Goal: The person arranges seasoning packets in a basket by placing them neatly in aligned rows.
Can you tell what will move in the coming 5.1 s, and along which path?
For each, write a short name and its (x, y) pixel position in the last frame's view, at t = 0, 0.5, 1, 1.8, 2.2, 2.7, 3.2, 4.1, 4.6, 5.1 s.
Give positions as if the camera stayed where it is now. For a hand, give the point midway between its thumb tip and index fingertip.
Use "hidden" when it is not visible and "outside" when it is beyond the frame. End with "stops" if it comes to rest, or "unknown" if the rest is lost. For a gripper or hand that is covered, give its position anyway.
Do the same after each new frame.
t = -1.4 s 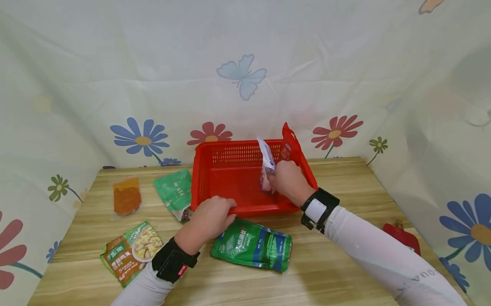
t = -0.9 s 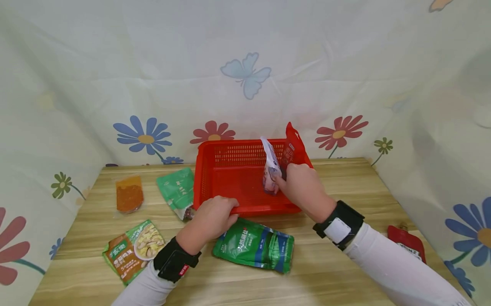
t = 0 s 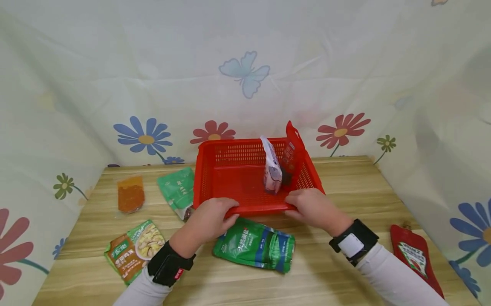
dark green salt pouch with blue stripes: (255, 245) (255, 245) (255, 245) (256, 245) (256, 247) (259, 251) (259, 253) (248, 241) (247, 242) (249, 219)
left hand: (243, 211) (238, 208) (230, 232) (238, 230) (241, 233) (247, 238) (249, 235) (249, 230) (249, 224) (232, 186)
right hand: (285, 210) (286, 209) (286, 209) (286, 208) (286, 209) (283, 209) (270, 217) (246, 243) (242, 239) (245, 222)

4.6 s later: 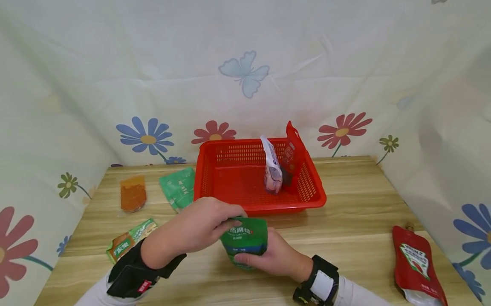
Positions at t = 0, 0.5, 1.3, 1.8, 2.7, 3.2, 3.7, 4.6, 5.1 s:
dark green salt pouch with blue stripes: (245, 241) (248, 219) (250, 194) (255, 197) (244, 192) (236, 181) (245, 169) (252, 166) (256, 166)
left hand: (247, 224) (230, 185) (262, 200) (263, 201) (246, 198) (246, 171) (253, 159) (260, 155) (262, 154)
right hand: (240, 238) (244, 221) unknown

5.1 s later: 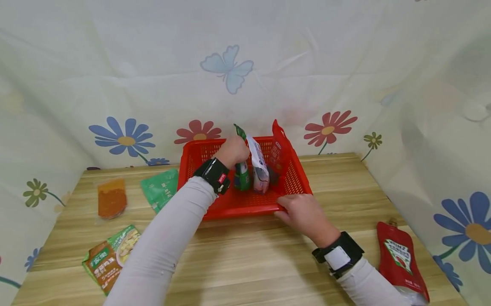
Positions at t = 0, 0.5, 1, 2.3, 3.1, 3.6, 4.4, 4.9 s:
left hand: (249, 154) (253, 156) (256, 162) (255, 173) (205, 167) (164, 193) (168, 202) (175, 201)

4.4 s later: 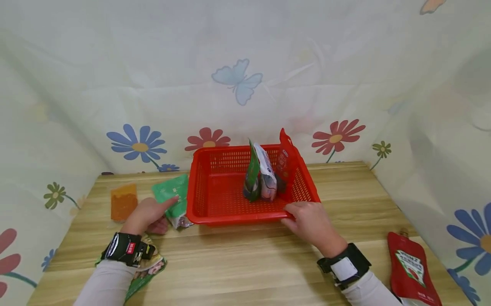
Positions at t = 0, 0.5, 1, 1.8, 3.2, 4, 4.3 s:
light green pouch with silver bottom: (175, 199) (175, 198) (177, 198) (172, 199) (169, 188) (223, 204) (235, 212)
left hand: (178, 207) (185, 205) (187, 200) (181, 202) (183, 193) (234, 203) (245, 211)
right hand: (285, 215) (285, 214) (284, 214) (284, 214) (277, 216) (242, 202) (243, 201)

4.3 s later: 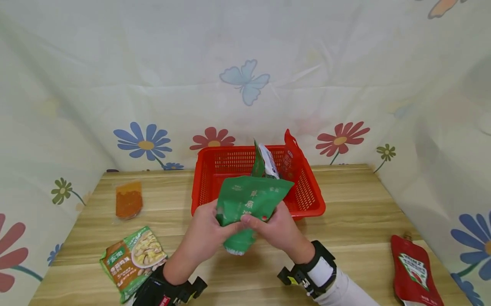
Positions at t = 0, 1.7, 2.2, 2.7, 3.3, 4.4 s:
light green pouch with silver bottom: (247, 209) (257, 191) (251, 189) (249, 183) (239, 190) (231, 182)
left hand: (250, 210) (270, 197) (277, 197) (268, 188) (248, 185) (242, 166)
right hand: (248, 201) (256, 194) unknown

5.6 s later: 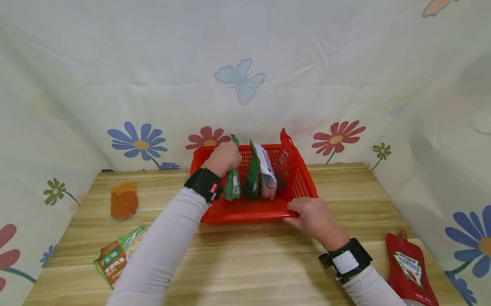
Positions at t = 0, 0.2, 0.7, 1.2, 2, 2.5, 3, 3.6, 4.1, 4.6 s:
left hand: (241, 161) (243, 160) (242, 160) (243, 165) (247, 169) (246, 174) (244, 184) (235, 192) (235, 214) (230, 217)

